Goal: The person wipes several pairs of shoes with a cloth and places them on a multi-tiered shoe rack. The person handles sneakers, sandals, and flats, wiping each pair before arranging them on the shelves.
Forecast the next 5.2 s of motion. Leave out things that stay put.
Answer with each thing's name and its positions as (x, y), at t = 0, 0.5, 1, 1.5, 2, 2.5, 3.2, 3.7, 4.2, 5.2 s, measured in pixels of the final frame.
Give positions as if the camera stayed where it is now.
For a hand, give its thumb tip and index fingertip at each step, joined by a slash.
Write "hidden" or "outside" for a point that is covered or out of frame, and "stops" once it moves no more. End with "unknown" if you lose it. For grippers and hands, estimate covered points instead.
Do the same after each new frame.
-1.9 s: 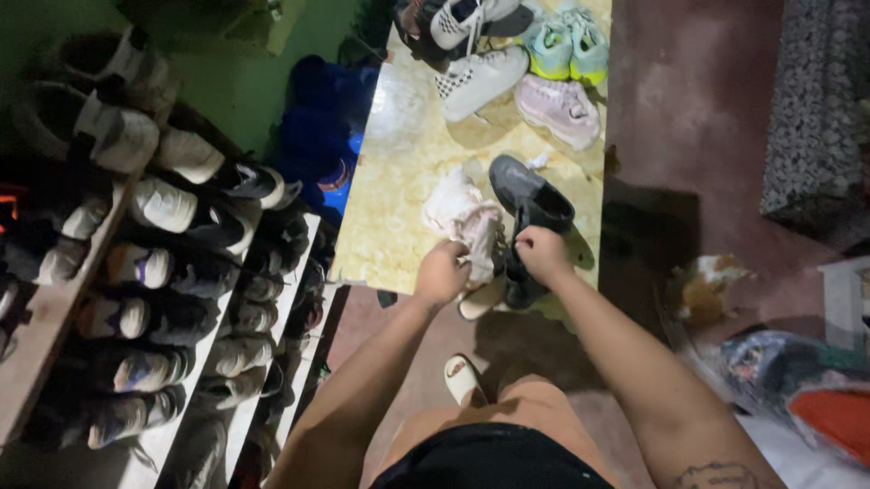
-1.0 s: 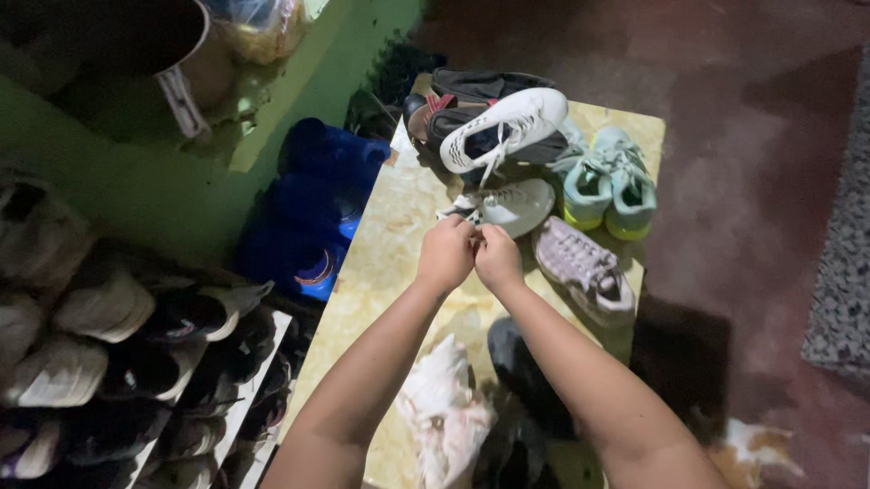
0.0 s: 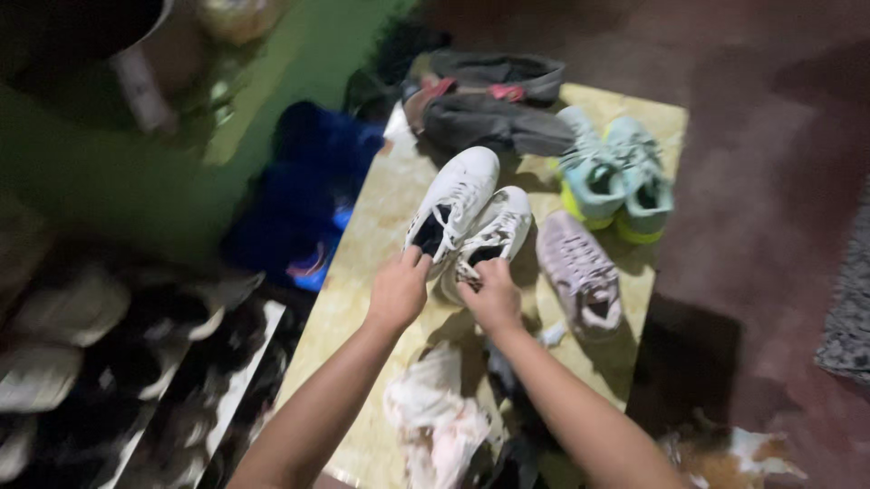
white sneaker with checkered heel: (453, 206) (302, 361) (300, 364) (308, 386) (317, 361) (317, 377) (327, 351) (330, 343) (347, 364) (335, 358)
white sneaker with checkered heel: (492, 239) (337, 310) (366, 319) (359, 319) (359, 319) (359, 319) (364, 324) (373, 329) (389, 363) (395, 309)
pale pink cloth: (435, 414) (435, 414) (435, 414) (435, 414) (435, 414) (435, 414) (435, 414) (437, 473) (448, 358) (403, 379)
left hand: (421, 274)/(425, 266) (335, 420)/(334, 417) (347, 382)/(345, 372) (285, 360)/(294, 353) (334, 398)/(333, 394) (357, 446)/(330, 426) (390, 398)/(379, 348) (379, 368)/(360, 356) (381, 402)/(343, 403) (371, 371)/(365, 364)
right hand: (462, 285)/(474, 276) (364, 372)/(366, 359) (384, 377)/(378, 364) (353, 351)/(352, 345) (347, 399)/(336, 393) (354, 356)/(340, 338) (403, 365)/(398, 359) (428, 420)/(431, 385) (458, 315)/(457, 289) (361, 306)/(353, 307)

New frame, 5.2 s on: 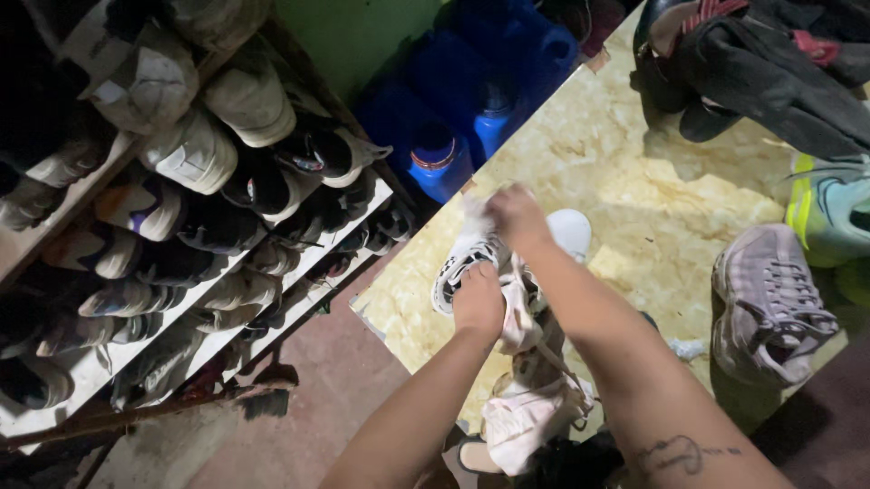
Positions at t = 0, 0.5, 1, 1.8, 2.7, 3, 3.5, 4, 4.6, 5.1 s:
white sneaker with checkered heel: (466, 261) (473, 249) (452, 251) (462, 247) (347, 256) (181, 348) outside outside outside outside
white sneaker with checkered heel: (560, 244) (562, 238) (544, 239) (521, 256) (405, 274) (248, 354) outside outside outside outside
pale pink cloth: (517, 306) (525, 290) (507, 297) (517, 315) (515, 270) (517, 319) stops
left hand: (489, 285)/(484, 275) (490, 293)/(484, 273) (476, 294)/(467, 269) (470, 277)/(465, 269) (362, 291)/(361, 273) (219, 375)/(212, 359) outside outside outside (1, 481)/(0, 473)
right hand: (498, 217)/(490, 215) (515, 191)/(512, 188) (485, 213)/(481, 203) (558, 266)/(540, 248) (580, 235)/(575, 215) (377, 265)/(381, 239) outside/(97, 476) outside outside (32, 480)/(41, 460)

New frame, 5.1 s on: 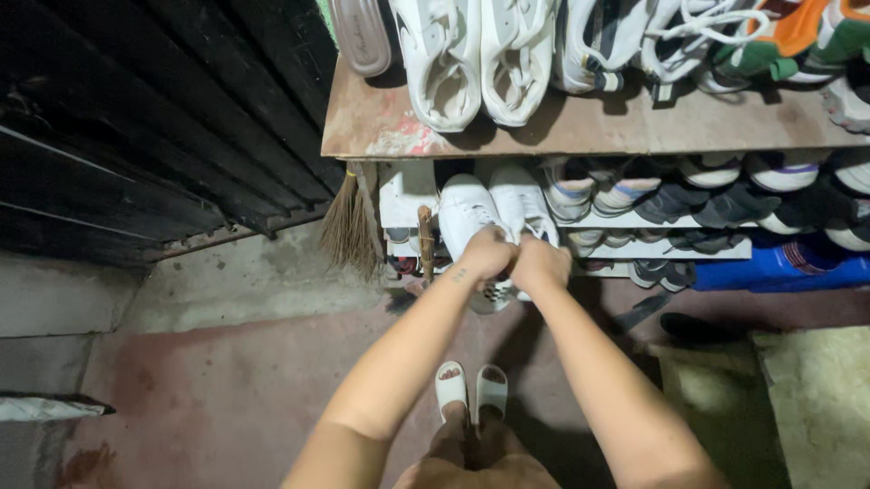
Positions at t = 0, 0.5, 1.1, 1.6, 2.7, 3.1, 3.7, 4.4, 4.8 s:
white sneaker with checkered heel: (472, 228) (489, 227) (470, 219) (466, 200) (482, 180) (482, 180) (482, 180) hidden hidden
white sneaker with checkered heel: (523, 215) (532, 213) (519, 201) (509, 187) (529, 177) (529, 177) (529, 177) hidden hidden
black shoe with pale sole: (453, 171) (450, 168) hidden hidden (428, 190) (428, 190) hidden hidden hidden
left hand: (517, 245)/(507, 237) (460, 198)/(457, 191) (429, 171)/(421, 163) (440, 174)/(432, 165) (504, 230)/(489, 189) (694, 345)/(713, 312) outside outside outside
right hand: (514, 261)/(519, 250) (529, 250)/(526, 237) (507, 230)/(513, 221) (490, 188)/(501, 186) (515, 232)/(522, 194) (698, 349)/(705, 319) outside outside outside

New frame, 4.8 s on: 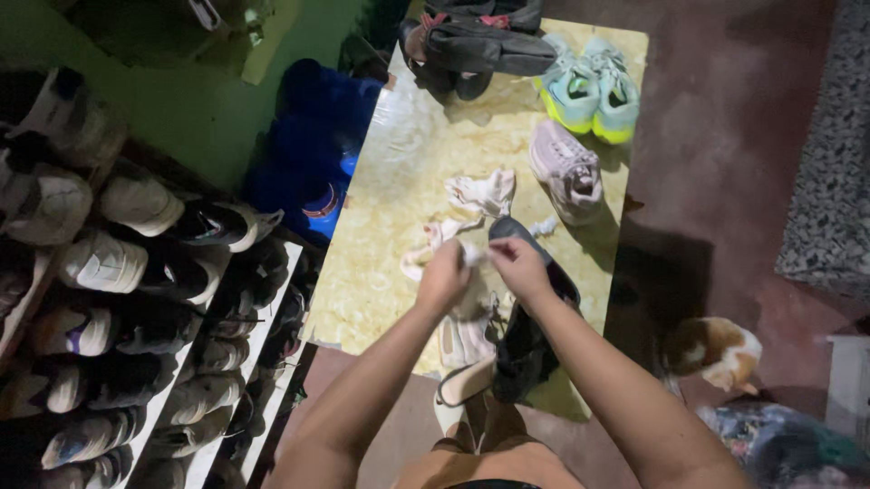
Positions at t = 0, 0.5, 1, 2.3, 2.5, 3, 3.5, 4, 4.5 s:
pale pink cloth: (459, 244) (496, 181) (493, 172) (496, 167) (482, 189) (476, 215) (501, 220) (521, 161) (466, 138)
black Mary Jane flat: (435, 82) (435, 82) (435, 82) (459, 124) (461, 143) (445, 200) (442, 191) (442, 175) (433, 203)
black Mary Jane flat: (472, 84) (472, 84) (472, 84) (488, 130) (500, 141) (493, 185) (480, 197) (476, 186) (471, 219)
left hand: (468, 262)/(461, 254) (468, 160)/(461, 155) (480, 136)/(485, 140) (486, 149)/(477, 138) (478, 197)/(473, 185) (461, 196)/(455, 194) (466, 208)/(449, 205) (442, 219)/(441, 221) (440, 233)/(440, 228)
right hand: (489, 251)/(488, 244) (487, 167)/(478, 165) (492, 139)/(492, 131) (492, 148)/(490, 142) (482, 192)/(481, 181) (478, 226)/(475, 214) (494, 219)/(510, 208) (530, 155)/(522, 136) (458, 165)/(458, 157)

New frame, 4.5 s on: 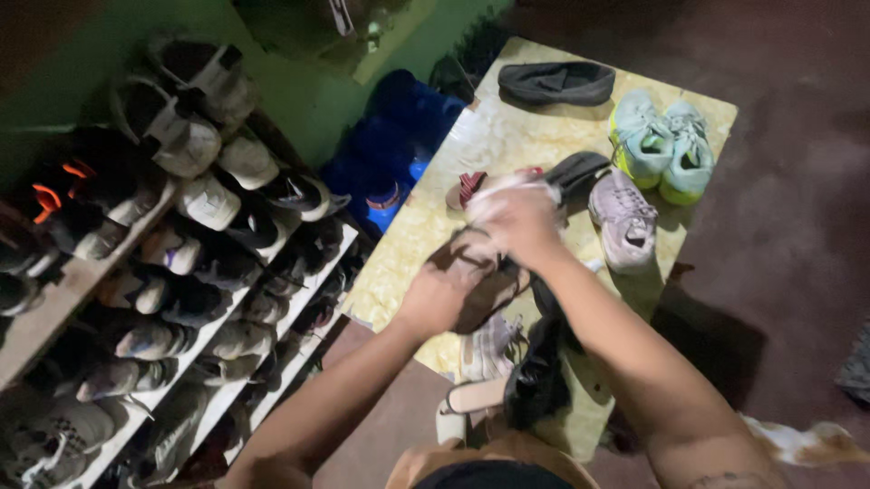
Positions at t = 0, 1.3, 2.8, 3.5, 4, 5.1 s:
pale pink cloth: (506, 198) (320, 385) (339, 383) stops
black Mary Jane flat: (455, 261) (158, 403) outside outside outside outside
black Mary Jane flat: (492, 288) (221, 376) (64, 461) outside outside outside
left hand: (458, 291)/(460, 286) (232, 394)/(232, 396) (139, 465)/(131, 476) outside outside outside
right hand: (492, 225)/(495, 216) (284, 341)/(285, 352) (152, 398)/(139, 425) (112, 462)/(97, 482) (131, 475)/(131, 480) outside

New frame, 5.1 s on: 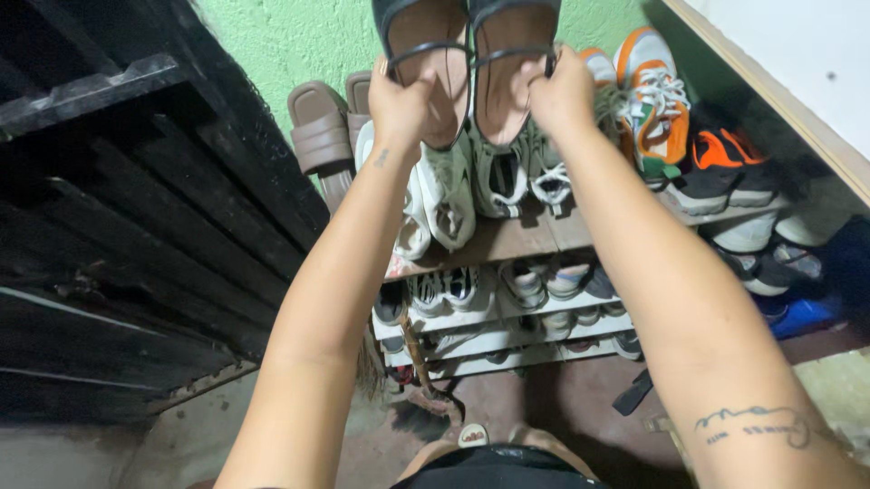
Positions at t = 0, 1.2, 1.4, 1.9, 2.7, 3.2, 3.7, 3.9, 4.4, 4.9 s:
black Mary Jane flat: (427, 57) (434, 52) (450, 36) (469, 1) outside hidden hidden hidden hidden hidden
black Mary Jane flat: (511, 54) (504, 45) (521, 30) outside outside hidden hidden hidden hidden hidden
left hand: (433, 75)/(412, 53) (432, 73)/(375, 60) (465, 80)/(421, 47) (495, 116)/(487, 65) (667, 274)/(701, 247) outside outside outside outside outside
right hand: (528, 66)/(531, 67) (508, 82)/(546, 25) (506, 88)/(528, 21) (510, 111)/(509, 57) (642, 254)/(661, 219) outside outside outside outside outside

